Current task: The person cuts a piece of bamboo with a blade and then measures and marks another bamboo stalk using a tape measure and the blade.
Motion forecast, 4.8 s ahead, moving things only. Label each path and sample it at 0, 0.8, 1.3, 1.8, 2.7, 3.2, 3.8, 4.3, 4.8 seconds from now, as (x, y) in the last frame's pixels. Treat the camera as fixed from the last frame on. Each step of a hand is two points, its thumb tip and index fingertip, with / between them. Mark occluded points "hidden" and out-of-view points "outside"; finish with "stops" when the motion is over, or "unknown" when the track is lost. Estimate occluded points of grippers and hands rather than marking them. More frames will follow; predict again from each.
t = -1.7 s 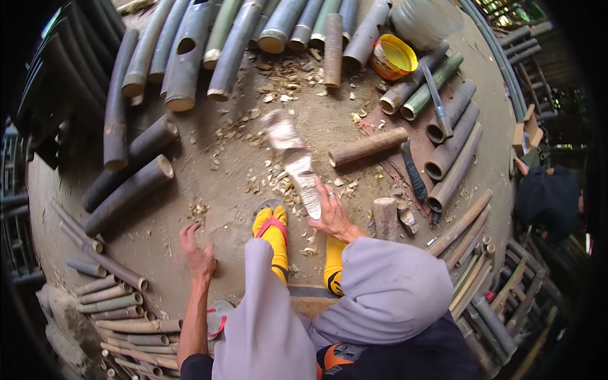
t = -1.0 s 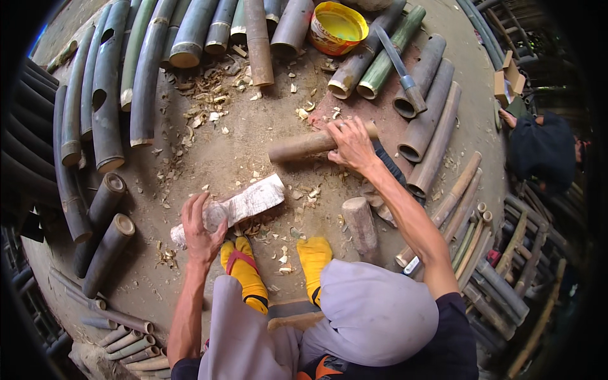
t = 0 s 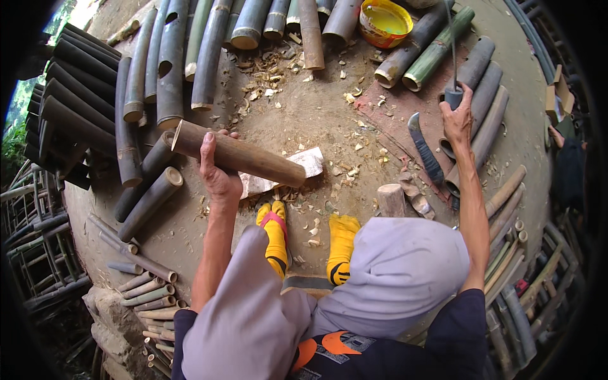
short tan bamboo tube: (239, 156) (240, 152) (237, 154) (242, 157) (244, 169) (232, 163) (238, 172) (239, 174) (237, 165)
machete with gray collar: (453, 71) (317, 159) (305, 153) (318, 140) (303, 154) (304, 152) (319, 138) (302, 157) (302, 155)
left hand: (209, 138)/(209, 131) (218, 123)/(213, 121) (220, 143)/(209, 131) (238, 151)/(220, 135) (238, 175)/(221, 149) (212, 151)/(205, 138) (222, 177)/(204, 156) (230, 186)/(217, 158) (208, 153)/(205, 138)
right hand: (444, 99)/(460, 83) (330, 205)/(339, 193) (311, 198)/(323, 187) (310, 194)/(326, 182) (315, 195)/(322, 187) (316, 198)/(326, 189) (310, 192)/(323, 183) (317, 197)/(324, 189) (317, 200)/(326, 191)

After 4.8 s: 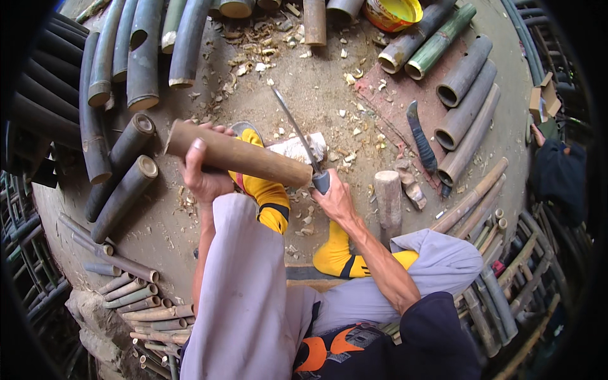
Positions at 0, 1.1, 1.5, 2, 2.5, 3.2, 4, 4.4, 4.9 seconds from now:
short tan bamboo tube: (239, 157) (250, 163) (248, 166) (249, 159) (252, 169) (250, 171) (210, 197) (243, 190) (231, 159)
machete with gray collar: (301, 140) (323, 171) (299, 143) (310, 133) (304, 132) (305, 141) (304, 143) (301, 141) (315, 131)
left hand: (201, 142)/(193, 122) (234, 175)/(217, 137) (226, 184)/(219, 140) (226, 153)/(198, 138) (243, 180)/(212, 148) (229, 187)/(205, 146) (208, 203)/(193, 192) (211, 199)/(198, 195) (214, 154)/(191, 131)

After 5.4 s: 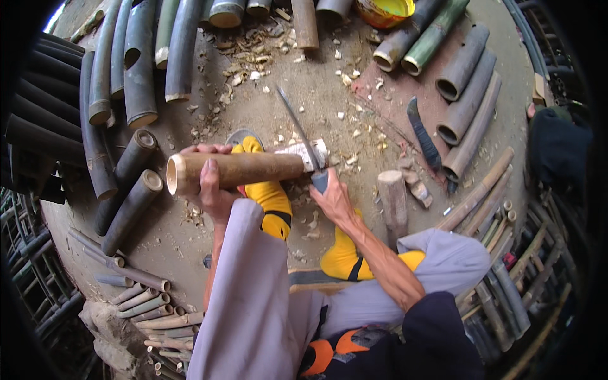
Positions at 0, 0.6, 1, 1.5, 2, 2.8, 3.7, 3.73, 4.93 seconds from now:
machete with gray collar: (304, 141) (315, 121) (318, 130) (300, 143) (301, 142) (306, 136) (320, 119) stops
left hand: (212, 164)/(191, 146) (228, 178)/(200, 152) (230, 192)/(205, 157) (232, 175)/(214, 141) (210, 170)/(188, 148) (220, 193)/(197, 157) (221, 182)/(196, 151) (223, 183)/(197, 151) (215, 176)/(191, 153)

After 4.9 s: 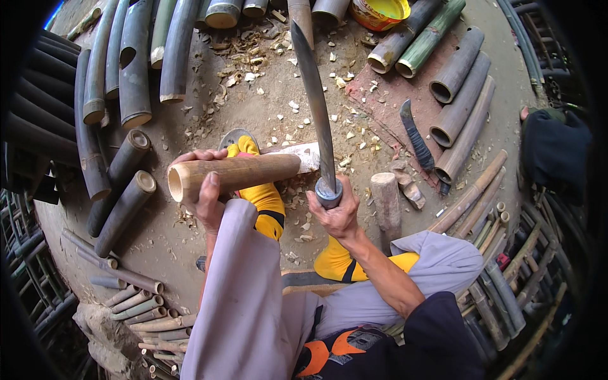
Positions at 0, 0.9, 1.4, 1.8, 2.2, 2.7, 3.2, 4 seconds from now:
short tan bamboo tube: (236, 173) (243, 184) (247, 186) (250, 185) (250, 192) (234, 191) (417, 75) (421, 86)
machete with gray collar: (320, 119) (298, 138) (301, 146) (299, 138) (302, 140) (292, 147) (292, 147) (303, 152)
brown bamboo tube with node: (301, 17) (301, 17) (301, 17) (301, 17) (301, 17) (301, 17) (301, 17) (179, 154)
left hand: (209, 176)/(186, 152) (226, 205)/(203, 165) (225, 214)/(199, 177) (238, 217)/(210, 183) (249, 226)/(214, 193) (194, 199)/(173, 153) (217, 187)/(207, 172) (174, 145)/(164, 126)
right hand: (307, 194)/(321, 182) (309, 189)/(317, 183) (314, 189)/(323, 181) (312, 192)/(322, 183) (316, 195)/(323, 187) (297, 210)/(307, 170) (361, 86)/(385, 69) (317, 182)/(332, 152)

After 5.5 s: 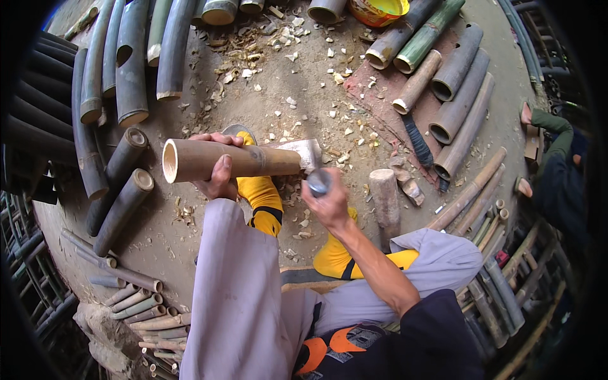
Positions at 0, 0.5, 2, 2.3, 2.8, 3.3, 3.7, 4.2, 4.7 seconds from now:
machete with gray collar: (316, 171) (292, 143) (307, 171) (313, 126) (285, 143) (298, 143) (312, 177) (297, 146) (330, 117)
brown bamboo tube with node: (233, 161) (242, 168) (239, 175) (237, 182) (240, 174) (240, 165) (239, 171) (235, 168) (235, 165)
left hand: (228, 160)/(204, 135) (249, 173)/(222, 138) (234, 186)/(205, 151) (233, 197)/(207, 161) (234, 190)/(206, 148) (225, 178)/(199, 147) (224, 188)/(201, 151) (208, 173)/(196, 144) (206, 162)/(186, 139)
right hand: (303, 186)/(316, 173) (305, 188)/(316, 179) (302, 188)/(314, 177) (304, 189)/(318, 179) (301, 191)/(312, 181) (305, 186)/(319, 177) (306, 189)/(318, 178) (311, 190)/(321, 179) (311, 192)/(329, 178)

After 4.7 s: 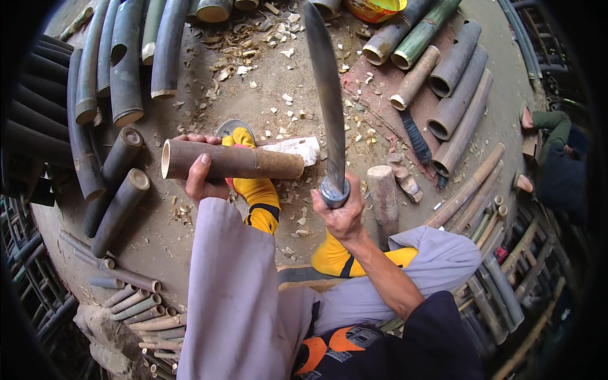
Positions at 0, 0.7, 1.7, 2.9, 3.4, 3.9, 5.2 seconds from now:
machete with gray collar: (332, 114) (300, 130) (322, 113) (320, 138) (313, 133) (308, 131) (320, 124)
brown bamboo tube with node: (234, 161) (234, 162) (229, 163) (240, 113) (230, 155) (238, 154) (238, 157)
left hand: (205, 159)/(184, 135) (209, 181)/(189, 142) (196, 165)/(176, 141) (237, 150)/(211, 121) (177, 143)/(164, 128) (206, 147)/(186, 118) (205, 148)/(179, 124)
right hand: (312, 190)/(329, 176) (310, 184)/(322, 178) (306, 188)/(323, 174) (312, 194)/(321, 189) (315, 200)/(332, 182) (312, 190)/(326, 179) (307, 193)/(320, 183)

